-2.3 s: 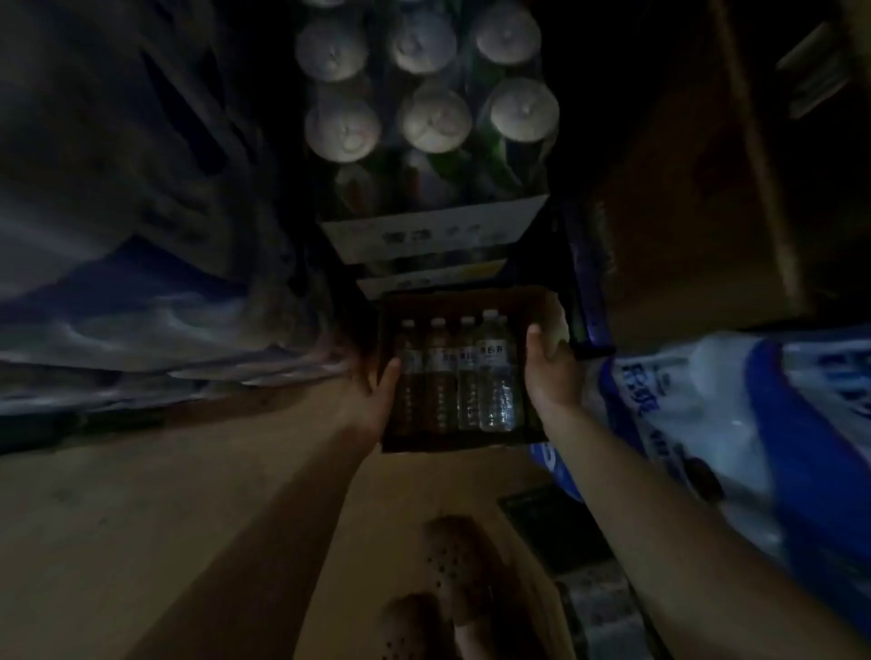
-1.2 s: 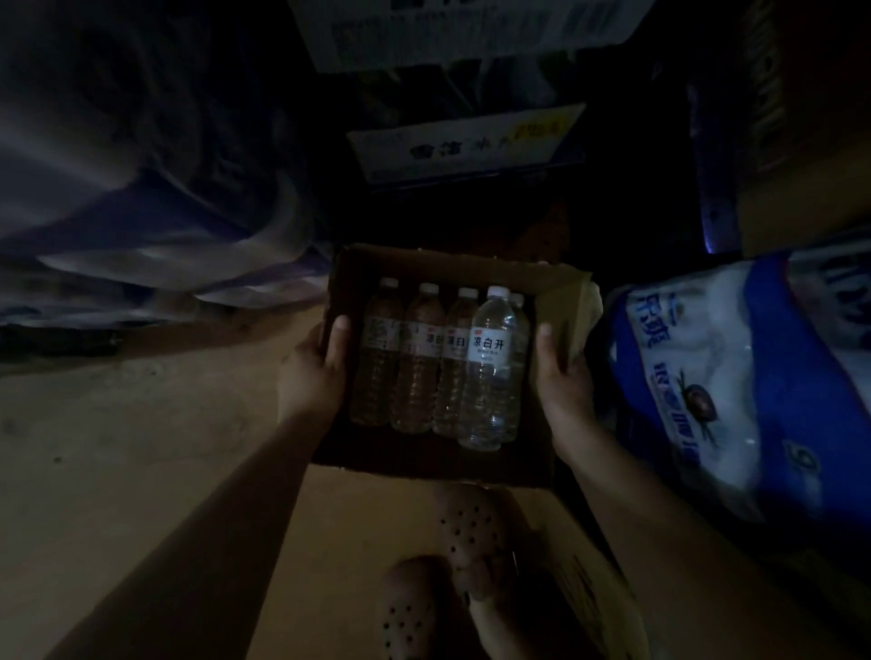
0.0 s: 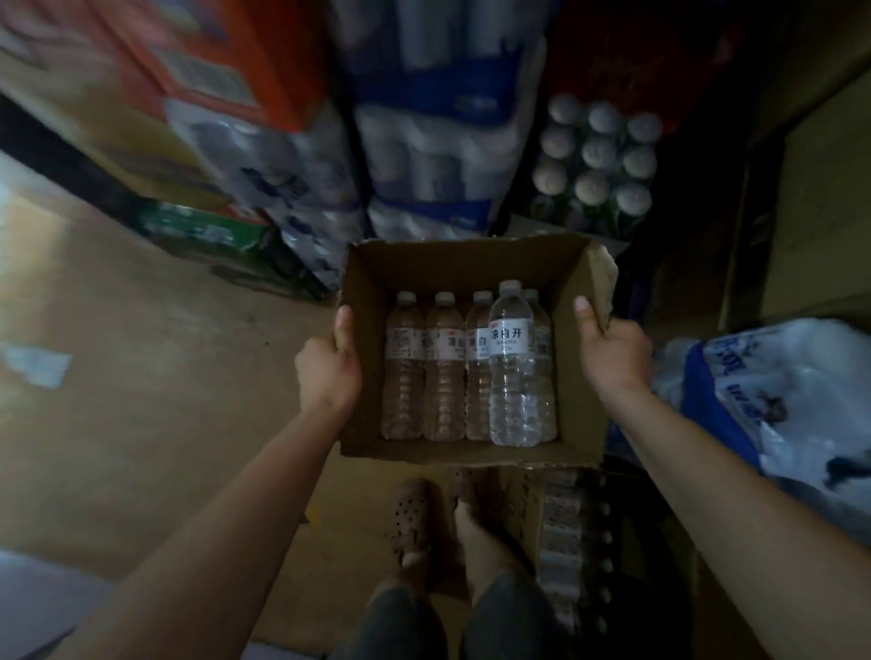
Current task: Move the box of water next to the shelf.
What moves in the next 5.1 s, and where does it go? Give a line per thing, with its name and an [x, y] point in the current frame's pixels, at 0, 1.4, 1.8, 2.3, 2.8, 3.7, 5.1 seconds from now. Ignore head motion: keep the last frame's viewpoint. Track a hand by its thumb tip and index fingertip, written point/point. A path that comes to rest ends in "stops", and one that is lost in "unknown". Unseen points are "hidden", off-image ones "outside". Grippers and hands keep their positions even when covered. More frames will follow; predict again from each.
small white cardboard box of water bottles: [472, 354] hidden hidden hidden hidden hidden outside

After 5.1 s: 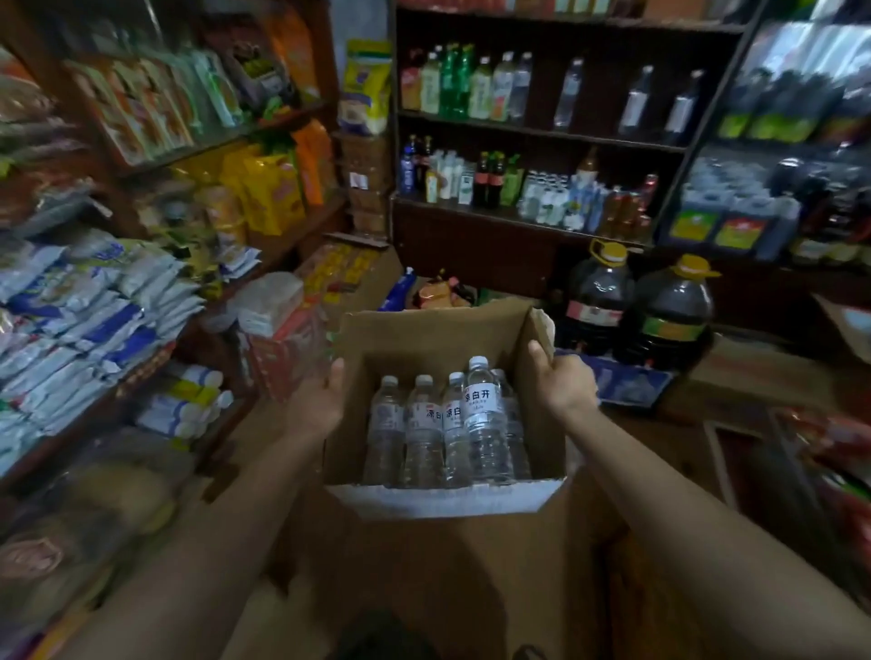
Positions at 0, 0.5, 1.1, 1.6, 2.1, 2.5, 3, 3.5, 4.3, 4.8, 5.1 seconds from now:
small white cardboard box of water bottles: [446, 411] [398, 290] [375, 272] [373, 314] [365, 348] [366, 349] [356, 309] hidden hidden hidden hidden
left hand: [337, 356]/[340, 383] [328, 278]/[332, 304] [327, 288]/[340, 307] [340, 334]/[357, 344] [340, 366]/[351, 367] [346, 358]/[353, 365] [327, 321]/[325, 332] [244, 230]/[242, 256] outside unknown
right hand: [536, 340]/[543, 380] [443, 251]/[451, 275] [387, 246]/[396, 260] [380, 290]/[390, 301] [370, 327]/[381, 336] [372, 332]/[377, 334] [333, 296]/[340, 303] [248, 218]/[247, 230] outside unknown

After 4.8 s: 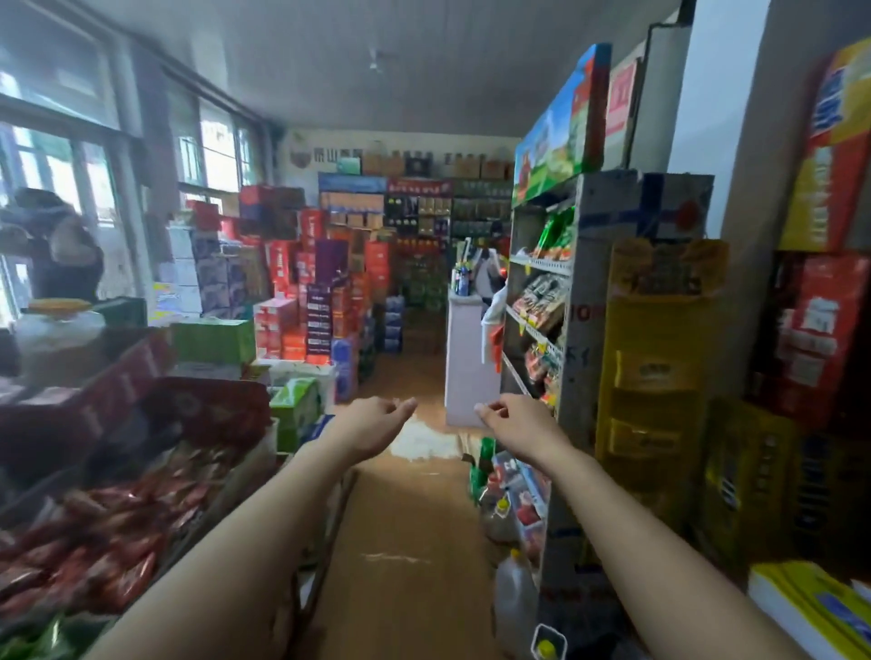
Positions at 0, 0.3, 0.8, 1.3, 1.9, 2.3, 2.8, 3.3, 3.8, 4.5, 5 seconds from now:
water bottle with white and red label: hidden hidden hidden hidden hidden hidden hidden hidden hidden [420, 310] [420, 329]
left hand: [417, 396]/[401, 412] [414, 340]/[403, 362] [403, 297]/[395, 310] [412, 285]/[408, 292] [398, 271]/[396, 278] [401, 272]/[399, 278] [399, 269]/[396, 274] [407, 267]/[404, 272] [412, 280]/[410, 285] [411, 308]/[410, 311] [406, 330]/[401, 330]
right hand: [476, 403]/[486, 416] [455, 343]/[463, 352] [431, 297]/[434, 303] [426, 285]/[430, 286] [411, 272]/[414, 274] [408, 273]/[411, 275] [409, 271]/[412, 273] [419, 270]/[422, 272] [426, 282]/[430, 284] [427, 307]/[428, 310] [428, 325]/[434, 327]

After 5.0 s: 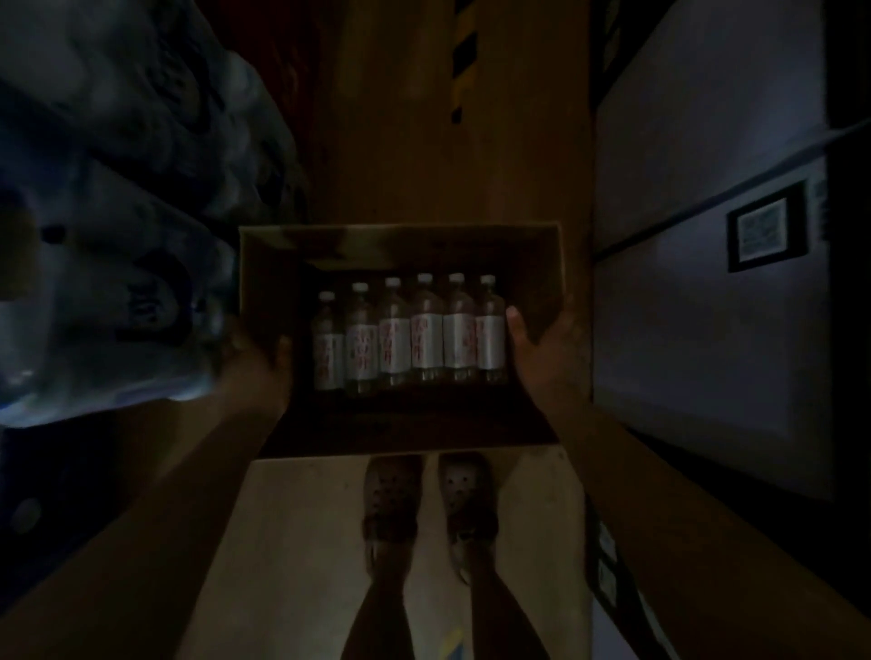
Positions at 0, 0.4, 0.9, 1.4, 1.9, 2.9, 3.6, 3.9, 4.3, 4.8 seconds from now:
large brown cardboard box of water bottles: [406, 343] [409, 363] [422, 361] [464, 379] [488, 611] hidden hidden hidden hidden hidden
water bottle with white and red label: [426, 331] [427, 331] [428, 345] [499, 395] hidden hidden hidden hidden hidden hidden
left hand: [280, 344]/[230, 328] [264, 347]/[228, 357] [252, 360]/[264, 390] [152, 423]/[195, 467] unknown
right hand: [513, 304]/[571, 293] [547, 288]/[557, 307] [561, 291]/[574, 326] [773, 249]/[759, 321] unknown

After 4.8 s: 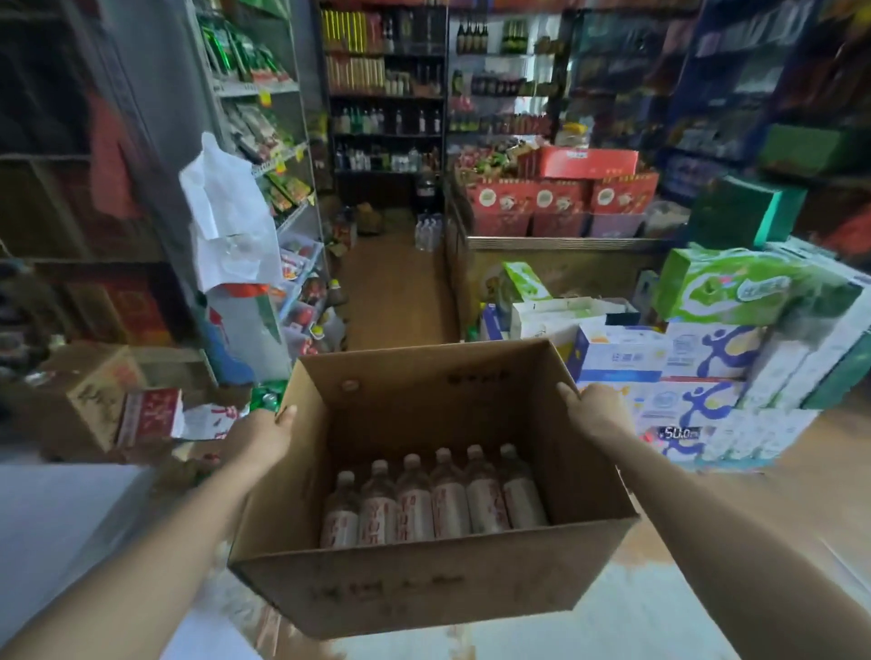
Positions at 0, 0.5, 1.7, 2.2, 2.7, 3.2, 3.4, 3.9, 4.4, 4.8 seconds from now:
large brown cardboard box of water bottles: [433, 483] [413, 309] [396, 210] [398, 193] [392, 182] [374, 178] [365, 181] [345, 188] [338, 212] [337, 230]
water bottle with white and red label: [449, 498] [417, 320] [402, 213] [401, 196] [396, 184] [377, 178] [367, 180] [344, 188] [335, 210] [333, 228]
left hand: [289, 406]/[275, 436] [326, 268]/[317, 289] [354, 198]/[350, 208] [364, 184]/[361, 192] [362, 176]/[361, 183] [348, 176]/[348, 182] [341, 182]/[341, 187] [328, 189]/[329, 194] [327, 215]/[330, 219] [325, 233]/[328, 236]
right hand: [561, 384]/[580, 412] [488, 260]/[498, 281] [430, 185]/[436, 195] [426, 177]/[429, 183] [414, 169]/[418, 174] [387, 165]/[392, 170] [375, 170]/[380, 172] [346, 179]/[351, 183] [337, 203]/[341, 206] [335, 222]/[341, 223]

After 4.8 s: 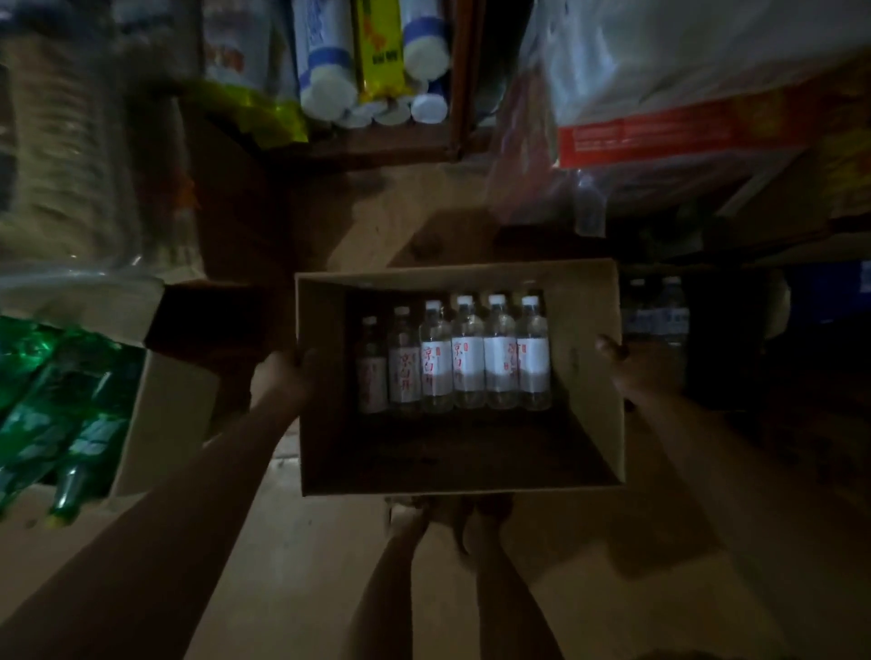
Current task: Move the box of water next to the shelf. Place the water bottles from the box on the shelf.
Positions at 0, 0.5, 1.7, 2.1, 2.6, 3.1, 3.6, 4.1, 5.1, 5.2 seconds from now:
water bottle with white and red label: [468, 354] [473, 337] [478, 363] [484, 375] [657, 308] hidden hidden hidden hidden hidden
left hand: [312, 348]/[307, 362] [332, 336]/[310, 319] [497, 319]/[470, 311] [496, 359]/[485, 338] [841, 194]/[719, 139] unknown
right hand: [597, 335]/[612, 371] [596, 340]/[615, 322] [515, 362]/[545, 338] [496, 405]/[526, 340] [608, 414]/[643, 320] unknown

